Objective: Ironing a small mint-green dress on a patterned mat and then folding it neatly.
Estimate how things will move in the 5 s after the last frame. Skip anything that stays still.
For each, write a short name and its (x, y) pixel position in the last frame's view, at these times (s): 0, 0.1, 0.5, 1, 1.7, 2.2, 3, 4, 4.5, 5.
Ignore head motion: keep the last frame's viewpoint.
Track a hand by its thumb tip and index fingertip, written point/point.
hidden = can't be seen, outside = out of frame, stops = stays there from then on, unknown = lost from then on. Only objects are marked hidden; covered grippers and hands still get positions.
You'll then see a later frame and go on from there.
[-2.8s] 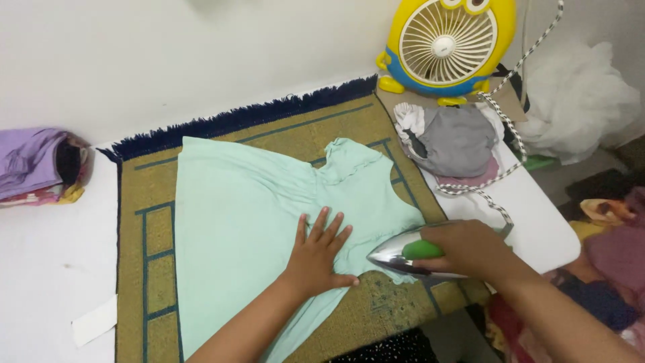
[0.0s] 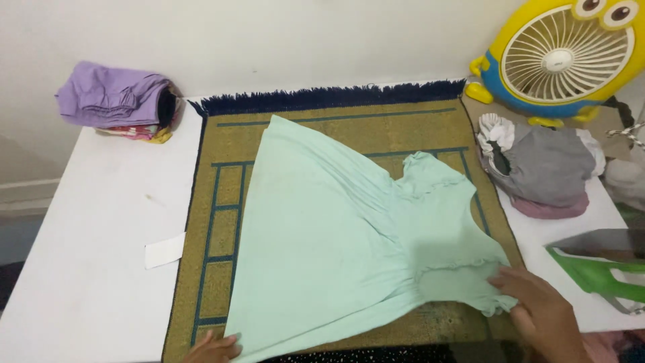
mint-green dress: (348, 237) (348, 240) (361, 208) (355, 215) (353, 247) (345, 243) (348, 235) (352, 239) (352, 233) (347, 228)
right hand: (522, 305)/(501, 279) (523, 305)/(502, 283) (477, 213)/(478, 205) (475, 245)/(489, 220) (489, 269)/(494, 233) (415, 195)/(409, 175) (418, 184)/(420, 182) (354, 201)/(352, 174) (363, 184)/(365, 168) (394, 241)/(400, 236)

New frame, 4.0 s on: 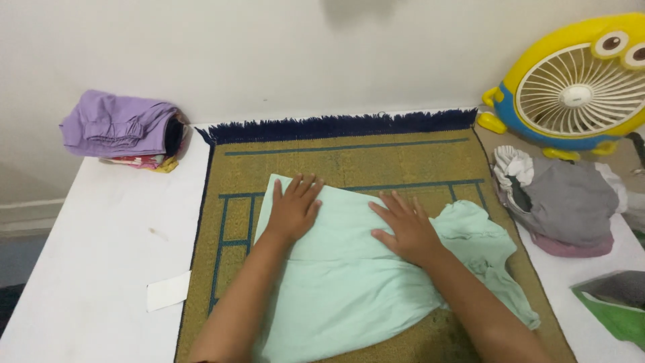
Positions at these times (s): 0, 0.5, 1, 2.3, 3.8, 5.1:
left hand: (319, 203)/(318, 180) (301, 193)/(302, 182) (267, 262)/(262, 259) (249, 326)/(226, 279) (272, 277)/(272, 249) (257, 335)/(261, 327)
right hand: (374, 232)/(371, 204) (383, 214)/(385, 198) (418, 276)/(424, 271) (518, 305)/(525, 288) (454, 299)/(451, 278) (429, 316)/(427, 310)

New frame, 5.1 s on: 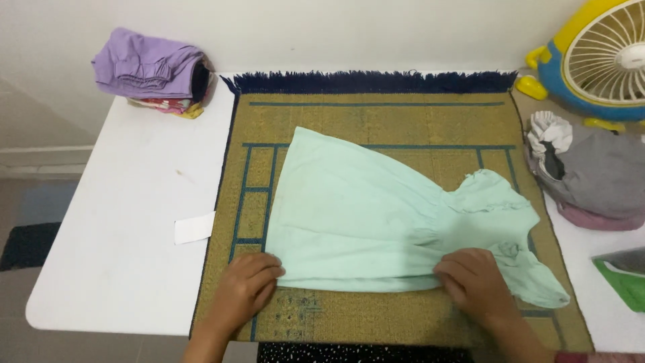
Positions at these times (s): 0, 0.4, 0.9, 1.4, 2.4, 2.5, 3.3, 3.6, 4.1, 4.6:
mint-green dress: (388, 224) (393, 225) (391, 226) (382, 232) (381, 256) (382, 255) (388, 257) (393, 256) (375, 243) (381, 250)
left hand: (277, 278)/(281, 272) (284, 229)/(278, 215) (327, 254)/(323, 219) (309, 173)/(306, 142) (260, 264)/(267, 255) (264, 268)/(272, 257) (289, 208)/(289, 203) (297, 211)/(299, 196) (427, 274)/(445, 249) (477, 285)/(492, 260)
right hand: (443, 275)/(441, 269) (436, 256)/(439, 246) (387, 282)/(387, 242) (483, 192)/(472, 164) (510, 270)/(504, 251) (506, 275)/(499, 251) (521, 226)/(532, 216) (513, 239)/(547, 214) (529, 276)/(542, 262) (514, 268)/(510, 249)

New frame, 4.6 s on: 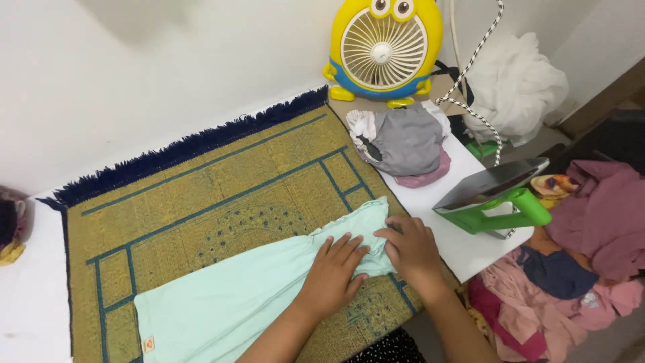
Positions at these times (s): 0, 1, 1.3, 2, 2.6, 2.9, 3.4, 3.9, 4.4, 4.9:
mint-green dress: (267, 292) (275, 285) (275, 283) (289, 286) (278, 296) (285, 290) (283, 291) (287, 290) (287, 290) (275, 303)
left hand: (365, 277)/(367, 248) (357, 244)/(346, 212) (354, 248)/(337, 214) (285, 304)/(269, 265) outside outside (143, 320)/(136, 306) (180, 303)/(164, 277) (168, 328)/(132, 326) (164, 359)/(163, 339)
right hand: (388, 245)/(378, 231) (374, 197)/(381, 181) (372, 195)/(383, 183) (346, 239)/(349, 205) (302, 287)/(298, 279) (308, 286)/(307, 278) (296, 261)/(295, 254) (264, 306)/(250, 271) (250, 332)/(240, 286) (281, 291)/(272, 282)

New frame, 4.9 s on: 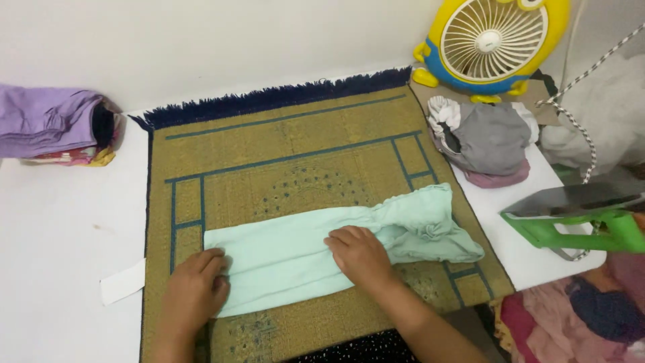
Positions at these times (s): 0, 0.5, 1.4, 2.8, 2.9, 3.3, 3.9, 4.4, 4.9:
mint-green dress: (333, 257) (343, 252) (354, 244) (402, 234) (402, 234) (400, 236) (326, 226) stops
left hand: (224, 280)/(226, 262) (228, 279)/(226, 264) (246, 267)/(217, 258) (366, 260)/(335, 219) (354, 253)/(326, 221) (349, 223)/(343, 215) (305, 287)/(295, 282) (305, 285)/(306, 286) (298, 286)/(300, 293)
right hand: (335, 250)/(328, 239) (328, 258)/(327, 247) (304, 276)/(309, 233) (441, 221)/(459, 197) (437, 220)/(461, 201) (431, 214)/(449, 194) (327, 198)/(325, 176) (381, 277)/(385, 267) (391, 271)/(393, 265)

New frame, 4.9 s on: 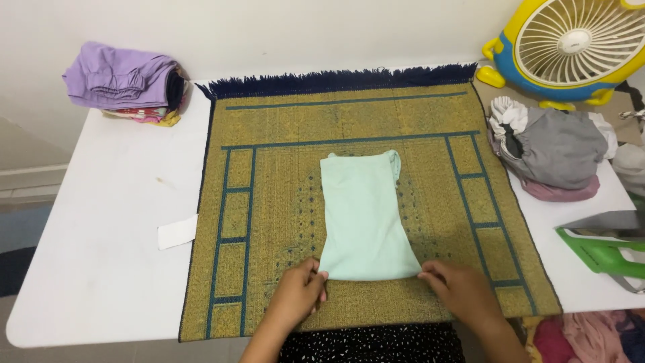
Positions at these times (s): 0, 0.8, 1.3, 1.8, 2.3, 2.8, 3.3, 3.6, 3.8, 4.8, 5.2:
mint-green dress: (365, 219) (366, 227) (367, 227) (368, 224) (364, 224) (364, 224) (364, 224) (364, 224) (364, 224) (394, 185) (365, 199)
left hand: (327, 273)/(327, 280) (335, 197)/(317, 180) (339, 175)/(327, 159) (353, 177)/(333, 158) (359, 203)/(353, 176) (356, 200)/(328, 169) (397, 265)/(368, 218) (399, 270)/(369, 222) (400, 276)/(370, 224) (389, 179)/(396, 162) (338, 232)/(339, 217)
right hand: (421, 276)/(424, 270) (389, 193)/(397, 183) (390, 178)/(397, 178) (385, 179)/(389, 174) (359, 197)/(364, 171) (366, 174)/(380, 150) (344, 191)/(343, 164) (324, 181)/(328, 150) (323, 177)/(326, 150) (478, 161)/(465, 146) (487, 189)/(459, 172)

